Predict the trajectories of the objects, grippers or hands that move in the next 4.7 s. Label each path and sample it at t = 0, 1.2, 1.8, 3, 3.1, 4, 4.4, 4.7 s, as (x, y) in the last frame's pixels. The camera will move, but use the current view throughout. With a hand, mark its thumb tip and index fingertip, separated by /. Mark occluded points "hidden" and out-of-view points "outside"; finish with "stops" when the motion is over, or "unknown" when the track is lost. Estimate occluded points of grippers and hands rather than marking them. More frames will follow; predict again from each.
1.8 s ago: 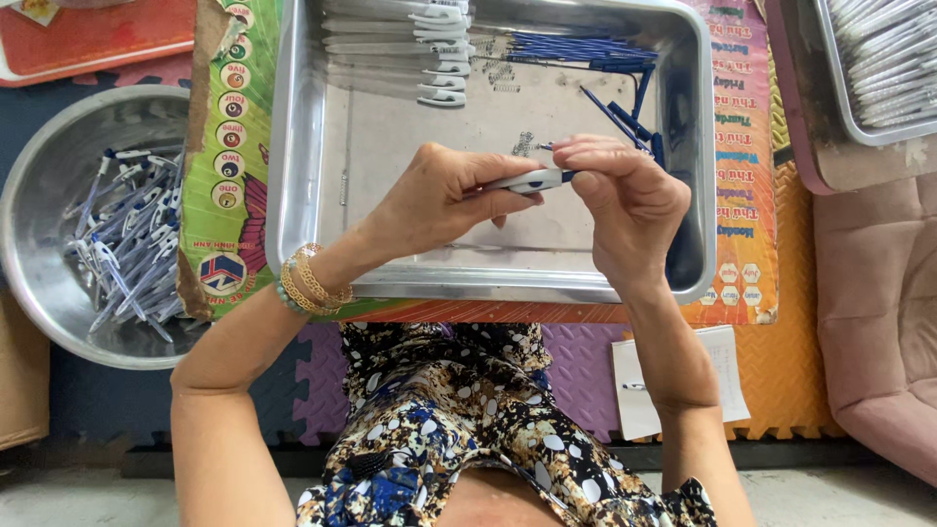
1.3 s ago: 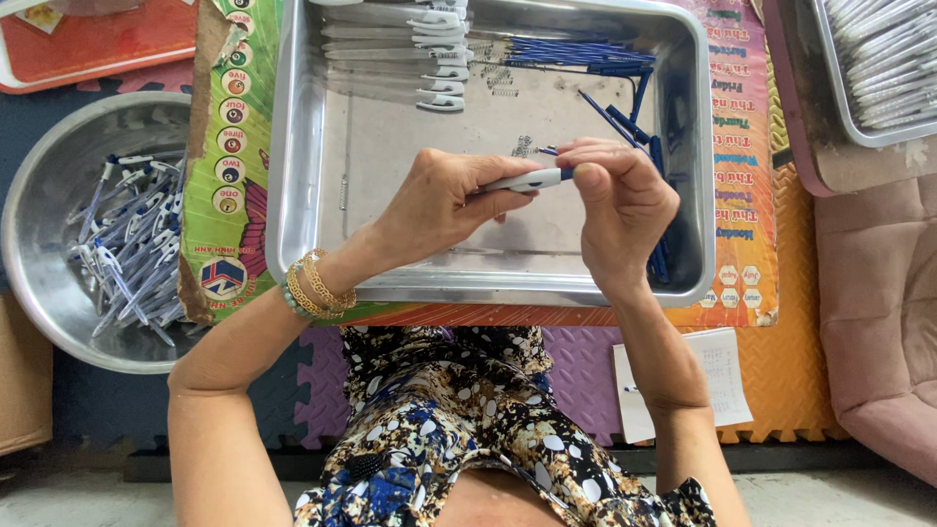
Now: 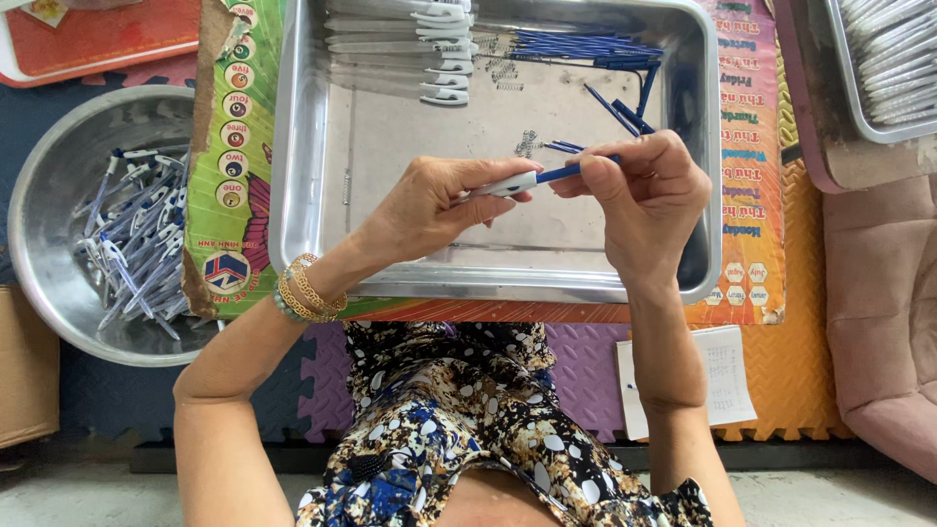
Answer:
clear pen barrel with white clip: (486, 190) (59, 120) hidden hidden hidden hidden hidden hidden
clear pen barrel with white clip: hidden hidden hidden hidden hidden hidden (420, 47) (488, 142)
thin blue ink refill: (612, 111) (612, 111) (631, 124) (658, 196) (658, 194) (612, 202) (635, 192) (667, 167)
small metal spring: hidden (480, 191) (480, 191) (534, 192) (539, 194) (563, 216) (570, 207) (564, 173)
left hand: (511, 206)/(536, 162) (107, 163)/(88, 110) (402, 145)/(409, 106) (530, 198)/(547, 187) (533, 200)/(550, 188) (491, 109)/(492, 82) (459, 50)/(453, 36) (508, 158)/(511, 128)
right hand: (589, 166)/(596, 159) (675, 147)/(675, 138) (666, 157)/(656, 149) (668, 200)/(688, 216) (669, 198)/(689, 216) (626, 196)/(602, 202) (652, 193)/(622, 194) (680, 184)/(643, 179)

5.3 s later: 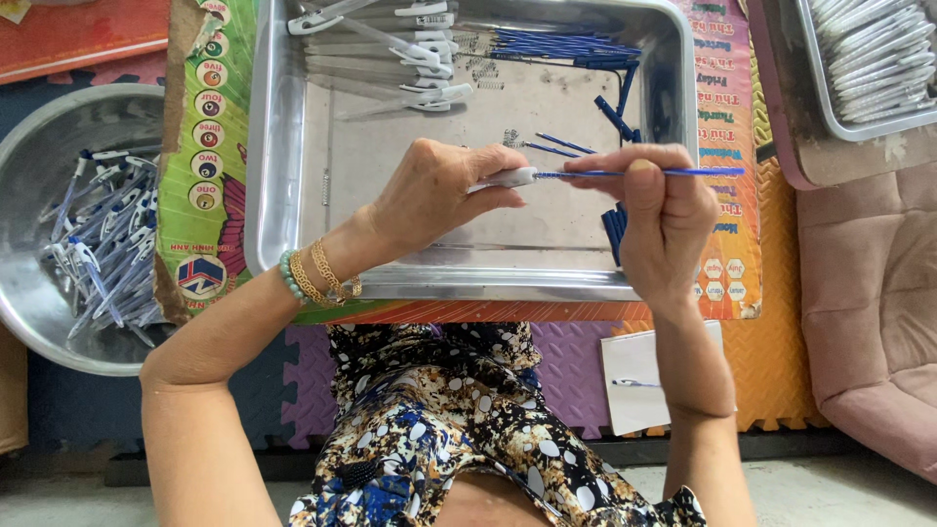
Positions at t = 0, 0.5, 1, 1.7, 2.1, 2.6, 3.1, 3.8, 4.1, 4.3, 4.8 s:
clear pen barrel with white clip: (483, 183) (492, 184) (491, 189) (497, 194) (492, 205) (489, 212) (491, 212) (485, 213) (484, 213) (484, 215) (493, 205)
blue pen plunger: (613, 119) (606, 119) (600, 119) (555, 193) (585, 176) (568, 172) (567, 179) (561, 189) (556, 193) (553, 194) (537, 185)
left hand: (524, 197)/(526, 168) (525, 202)/(514, 177) (517, 211)/(521, 181) (520, 212)/(529, 182) (520, 219)/(530, 182) (519, 225)/(533, 176) (517, 226)/(532, 183) (514, 225)/(525, 192) (510, 226)/(521, 195) (511, 226)/(525, 194) (519, 219)/(531, 185)
right hand: (649, 171)/(609, 166) (614, 107)/(603, 94) (617, 127)/(605, 111) (547, 202)/(546, 184) (591, 178)/(595, 165) (564, 174)/(574, 154) (563, 181)/(570, 165) (560, 184)/(560, 176) (553, 190)/(551, 183) (544, 192)/(549, 184) (535, 206)/(536, 168)

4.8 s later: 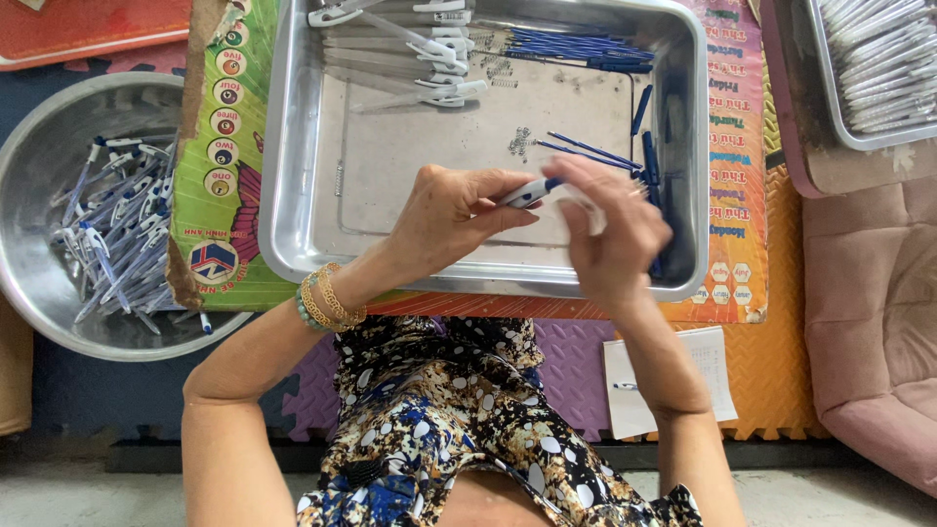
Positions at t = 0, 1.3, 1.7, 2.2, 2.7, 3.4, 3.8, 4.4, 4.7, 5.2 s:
thin blue ink refill: (590, 149) (590, 149) (628, 126) (648, 163) (641, 179) (638, 184) (628, 184) (616, 184) (618, 186) (611, 183)
left hand: (533, 215)/(546, 182) (63, 197)/outside (457, 126)/(469, 113) (519, 154)/(521, 144) (531, 152)/(530, 146) (503, 159)/(516, 156) (521, 149)/(525, 154) (507, 182)/(514, 167) (524, 168)/(538, 155) (564, 126)/(572, 120)
right hand: (553, 200)/(553, 164) (609, 151)/(609, 142) (623, 148)/(605, 122) (614, 203)/(614, 166) (604, 213)/(607, 180) (595, 216)/(598, 186) (589, 215)/(593, 186) (585, 217)/(586, 185) (585, 217)/(587, 185) (576, 214)/(575, 194)

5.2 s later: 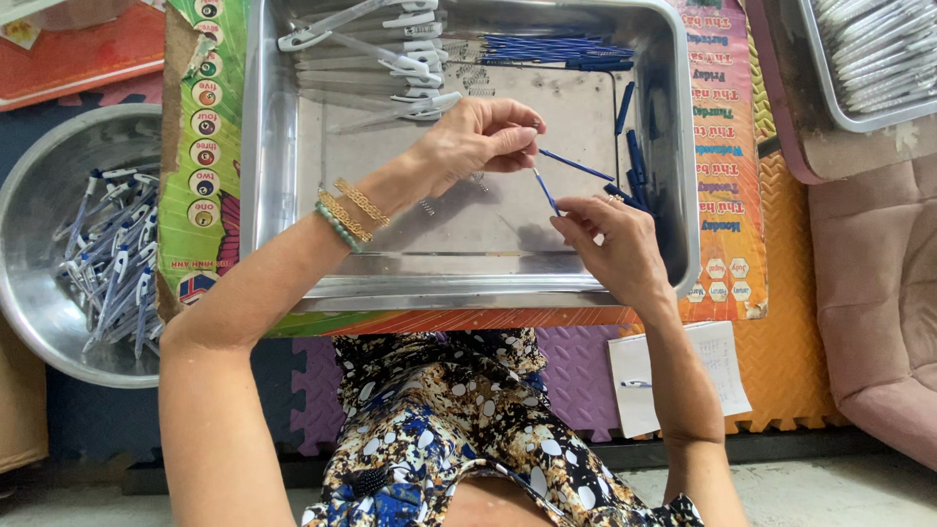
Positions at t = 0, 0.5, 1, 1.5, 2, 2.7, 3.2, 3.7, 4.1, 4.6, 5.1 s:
clear pen barrel with white clip: (407, 108) (407, 108) (407, 108) (407, 108) (417, 118) (450, 151) (476, 170) (474, 158) (474, 159) (482, 174) (491, 177)
thin blue ink refill: (556, 208) (552, 208) (546, 204) (523, 195) (546, 159) (556, 167) (536, 167) hidden hidden hidden hidden
blue pen plunger: hidden hidden hidden hidden hidden hidden hidden (633, 147) (594, 137) (525, 199) (605, 129)
small metal spring: (530, 157) (527, 154) (519, 157) (497, 155) (505, 142) hidden hidden hidden hidden hidden hidden
left hand: (537, 135)/(546, 127) (527, 145)/(533, 140) (524, 158)/(530, 154) (509, 173)/(515, 156) (406, 119)/(408, 117) (438, 152)/(456, 143) (468, 175)/(487, 165) (488, 160)/(489, 153) (491, 167)/(497, 154) (513, 189)/(517, 164) (516, 191)/(533, 156)
right hand: (556, 221)/(554, 201) (553, 219)/(551, 204) (549, 217)/(543, 203) (526, 196)/(517, 159) (573, 175)/(533, 156) (587, 174)/(545, 162) (568, 162)/(540, 169) (627, 148)/(650, 142) (598, 154)/(587, 131) (530, 208)/(519, 174) (592, 134)/(620, 106)

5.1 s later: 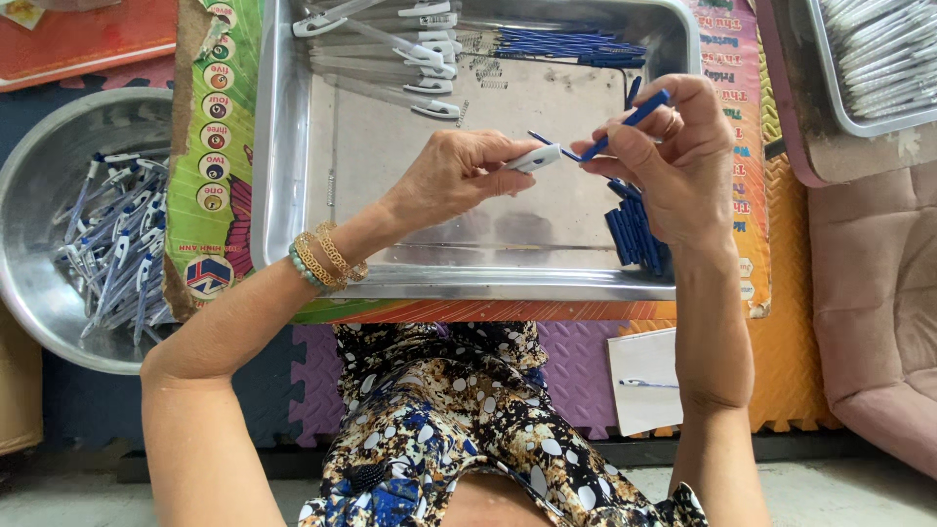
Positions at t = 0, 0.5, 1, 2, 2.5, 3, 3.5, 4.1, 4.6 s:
clear pen barrel with white clip: (508, 170) (508, 174) (509, 175) (295, 97) (344, 178) (399, 198) (112, 174) hidden hidden
thin blue ink refill: (568, 152) (568, 152) (568, 152) (568, 152) (568, 152) (568, 152) (570, 153) (573, 177) (539, 197)
blue pen plunger: (625, 124) (597, 135) (593, 145) (313, 54) (373, 141) hidden hidden hidden hidden
small metal spring: hidden hidden hidden hidden hidden hidden (466, 164) (473, 164) (488, 180)
left hand: (532, 185)/(551, 150) (531, 189)/(547, 152) (531, 189)/(544, 155) (312, 136)/(312, 80) (350, 208)/(358, 163) (408, 212)/(423, 175) (132, 185)/(92, 137) (461, 168)/(464, 161) (473, 177)/(475, 179)
right hand: (612, 129)/(641, 102) (573, 143)/(608, 117) (594, 143)/(594, 135) (641, 118)/(629, 96) (475, 191)/(475, 128) (455, 199)/(435, 150) (578, 171)/(576, 139) (584, 189)/(575, 176) (554, 207)/(543, 199)

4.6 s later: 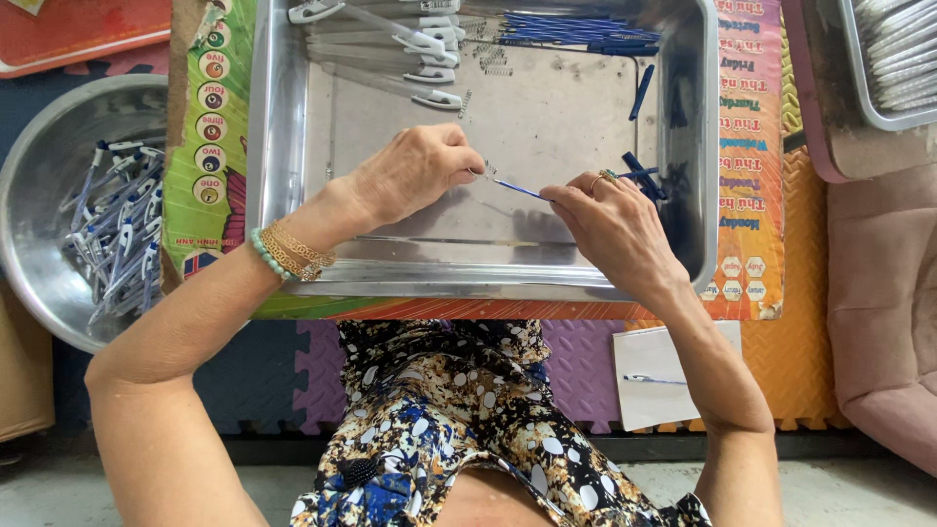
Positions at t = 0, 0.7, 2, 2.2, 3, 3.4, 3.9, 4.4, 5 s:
clear pen barrel with white clip: (407, 92) (407, 92) (447, 142) (444, 139) (489, 142) (488, 154) (501, 177) (509, 172) (510, 168)
thin blue ink refill: (539, 195) (538, 199) (554, 175) (558, 172) hidden hidden hidden hidden hidden
left hand: (472, 171)/(475, 173) (484, 177)/(489, 182) (461, 149)/(466, 145) (460, 146)/(464, 141) (493, 148)/(506, 111) (508, 150)/(514, 117) (517, 178)/(543, 148) stops
right hand: (556, 204)/(545, 195) (557, 205)/(544, 200) (586, 187)/(542, 165) (599, 185)/(554, 165) (614, 106)/(616, 84) (606, 123)/(599, 87) (638, 92)/(651, 90) (603, 104)/(610, 88) (573, 130)/(587, 132)

